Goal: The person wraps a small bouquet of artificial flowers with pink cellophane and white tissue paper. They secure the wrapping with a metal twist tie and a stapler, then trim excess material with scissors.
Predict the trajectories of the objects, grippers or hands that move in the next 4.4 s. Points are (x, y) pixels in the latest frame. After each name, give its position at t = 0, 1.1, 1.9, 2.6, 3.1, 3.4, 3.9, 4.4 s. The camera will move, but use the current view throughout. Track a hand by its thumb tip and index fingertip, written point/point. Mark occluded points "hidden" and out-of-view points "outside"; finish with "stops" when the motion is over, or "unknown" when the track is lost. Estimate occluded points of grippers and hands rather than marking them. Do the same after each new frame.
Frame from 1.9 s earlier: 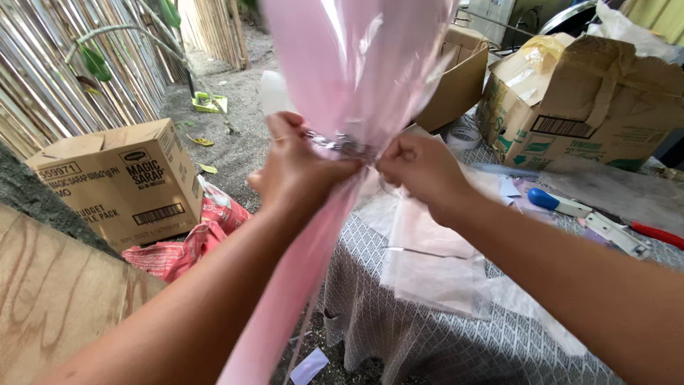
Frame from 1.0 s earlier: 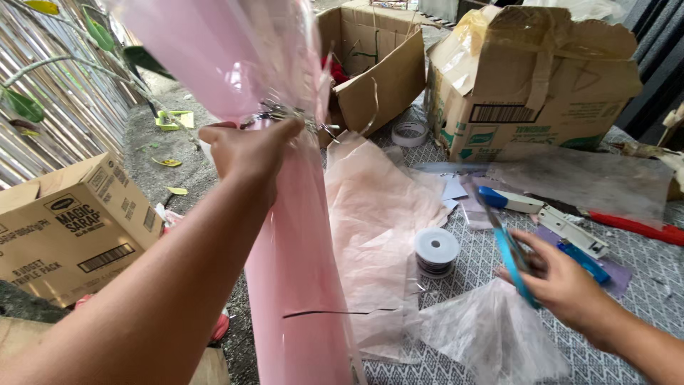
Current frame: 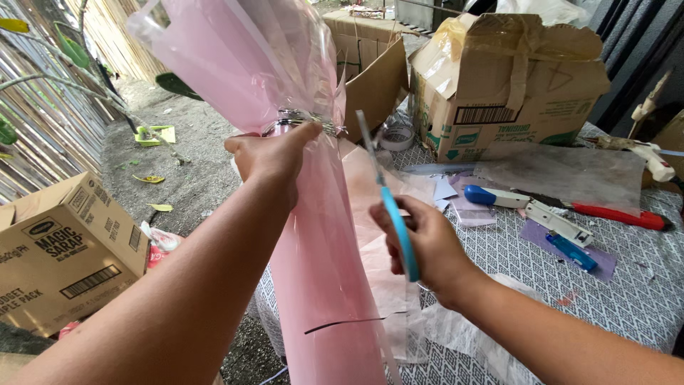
pink wrapped flower bouquet: (305, 155) (287, 143) (257, 178) (208, 176) (272, 156) (325, 183) (328, 200) (347, 185)
blue-handled scissors: (390, 209) (513, 270) stops
piece of white tissue paper: (481, 332) (481, 332) (502, 312) (524, 292) (518, 219) stops
left hand: (317, 129)/(242, 145) (291, 122)/(240, 120) (261, 133)/(231, 158) (185, 173)/(192, 155) (250, 141)/(264, 144) (319, 166)/(334, 169) (310, 181)/(330, 180) (337, 166)/(356, 160)
right hand: (377, 213)/(376, 219) (324, 113)/(329, 118) (274, 231)/(270, 190) (523, 273)/(519, 264) (461, 168)/(459, 162) (331, 145)/(332, 140) (315, 175)/(318, 170) (353, 181)/(349, 167)

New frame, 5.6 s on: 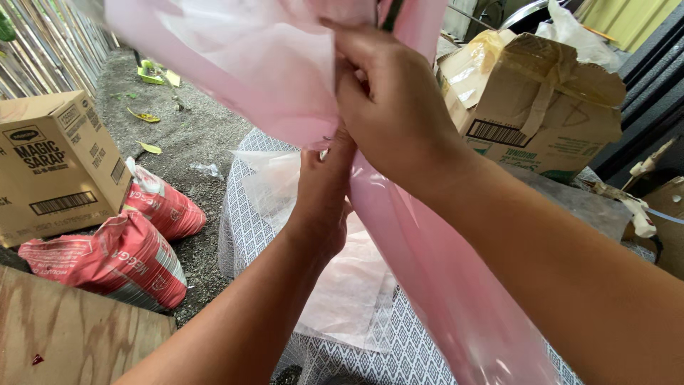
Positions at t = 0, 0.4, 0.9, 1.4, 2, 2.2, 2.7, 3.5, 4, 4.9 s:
pink wrapped flower bouquet: (358, 166) (344, 161) (329, 183) (336, 194) (314, 196) (287, 180) (267, 197) (287, 233) (201, 192) (178, 209)
spool of silver twist tie: (423, 254) (423, 254) (423, 254) (423, 254) (423, 254) (423, 254) (423, 254) (468, 225) stops
left hand: (348, 123)/(342, 132) (323, 104)/(350, 118) (321, 147)/(321, 136) (338, 173)/(324, 174) (301, 159)/(308, 149) (276, 154)/(295, 156) (250, 190)/(265, 195) (268, 238)/(260, 226) (166, 189)/(196, 171) (160, 223)/(199, 204)
right hand: (340, 66)/(323, 25) (341, 127)/(325, 100) (327, 128)/(313, 82) (264, 89)/(226, 24) (302, 135)/(293, 101) (310, 132)/(285, 73) (409, 227)/(413, 195) (411, 238)/(430, 219) (235, 242)/(239, 186) (186, 257)/(198, 203)

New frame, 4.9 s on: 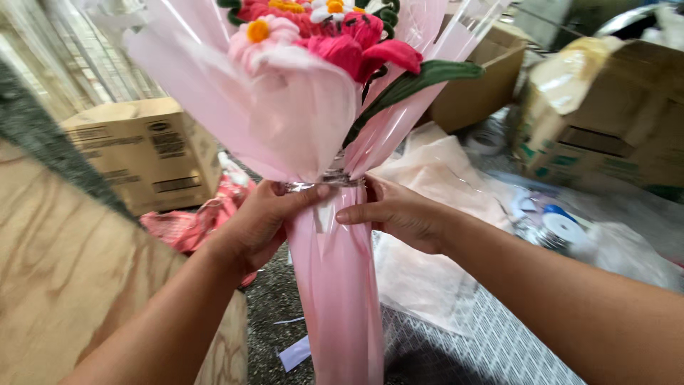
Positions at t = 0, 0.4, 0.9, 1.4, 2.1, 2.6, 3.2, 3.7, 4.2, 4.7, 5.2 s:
pink wrapped flower bouquet: (326, 182) (381, 189) (414, 178) (454, 246) (467, 244) (463, 250) (448, 266) (442, 249) (466, 249) (463, 245) (487, 244)
piece of white tissue paper: (631, 255) (631, 255) (611, 250) (629, 264) stops
blue and white stapler: (561, 215) (561, 215) (561, 215) (561, 213) (531, 212) (496, 231) (491, 243) (510, 227) (514, 234) (528, 219) (574, 227)
left hand: (324, 189)/(336, 181) (370, 166)/(370, 187) (397, 150)/(384, 169) (450, 238)/(443, 258) (458, 259)/(446, 235) (448, 241)/(412, 230) (444, 239)/(435, 251) (437, 240)/(430, 261) (456, 247)/(438, 238) (455, 245)/(436, 237) (496, 209)/(486, 208)
right hand: (339, 217)/(329, 182) (413, 215)/(402, 195) (602, 222)/(597, 217) (551, 233)/(554, 213) (502, 225)/(493, 222) (476, 251)/(473, 236) (475, 262)/(472, 242) (480, 229)/(471, 240) (479, 234)/(461, 241) (490, 209)/(486, 227) (524, 202)/(531, 240)

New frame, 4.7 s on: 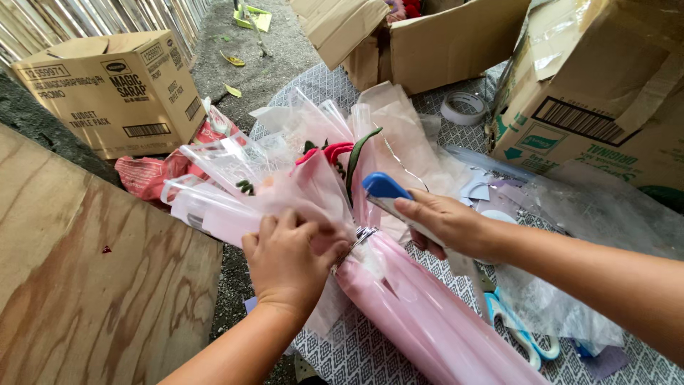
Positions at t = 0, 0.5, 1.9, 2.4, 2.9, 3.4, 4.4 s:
blue and white stapler: (427, 225) (457, 248) (481, 246) (541, 241) (457, 239) (464, 220) (466, 237)
left hand: (346, 243)/(327, 230) (384, 207)/(372, 204) (410, 177)/(394, 180) (363, 172)/(367, 160) (328, 264)/(346, 226) (351, 264)/(345, 229) (334, 272)/(340, 252)
right hand: (398, 202)/(399, 223) (425, 201)/(431, 251) (461, 172)/(443, 215) (506, 187)/(505, 220) (420, 230)/(429, 231) (439, 218)/(456, 213) (365, 264)/(364, 257)

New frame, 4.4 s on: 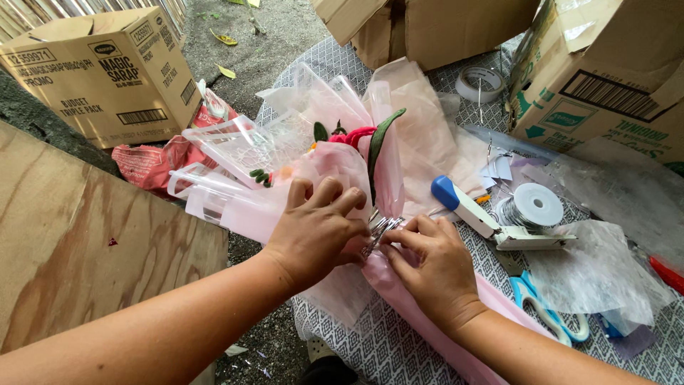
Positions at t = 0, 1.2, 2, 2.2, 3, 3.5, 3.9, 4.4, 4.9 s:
blue and white stapler: (486, 221) (486, 221) (459, 192) (428, 215) (414, 224) (422, 222) (473, 222) (446, 221) (518, 203)
left hand: (357, 262)/(362, 240) (385, 288)/(383, 237) (352, 248)/(351, 264) (370, 233)/(372, 251) (372, 221)/(383, 238) (384, 234)/(383, 254) (380, 263)/(384, 286) (376, 249)/(371, 277) (416, 216)/(403, 221)
right hand: (389, 253)/(387, 245) (526, 165)/(524, 159) (440, 210)/(427, 193) (410, 237)/(393, 214) (396, 245)/(398, 225) (393, 226)/(390, 228) (420, 190)/(434, 235) (420, 232)/(422, 228) (464, 148)/(467, 208)

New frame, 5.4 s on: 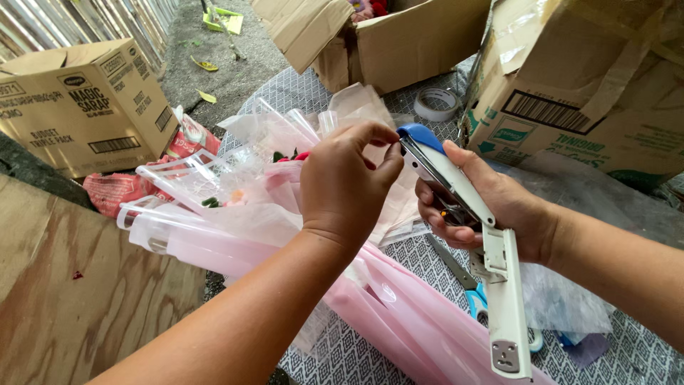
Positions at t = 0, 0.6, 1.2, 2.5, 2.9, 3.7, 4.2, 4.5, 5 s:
pink wrapped flower bouquet: (342, 262) (342, 262) (342, 262) (325, 269) (330, 253) (343, 275) stops
blue and white stapler: (483, 230) (486, 229) (447, 224) (374, 263) (399, 230) (442, 238) (456, 244) (453, 248) (484, 224)
left hand: (399, 148)/(391, 144) (392, 158)/(378, 158) (306, 234)/(306, 240) (337, 247)/(346, 262) (339, 257)/(341, 274) (363, 211)/(359, 213) (374, 193)/(361, 190) (380, 190)/(364, 196) (372, 197)/(356, 191)
right hand: (447, 140)/(431, 204) (479, 139)/(448, 190) (426, 228)/(430, 223) (352, 278)/(348, 244) (370, 235)/(373, 221) (398, 195)/(392, 218) (401, 174)/(411, 224) (404, 179)/(407, 226) (469, 146)/(449, 180)

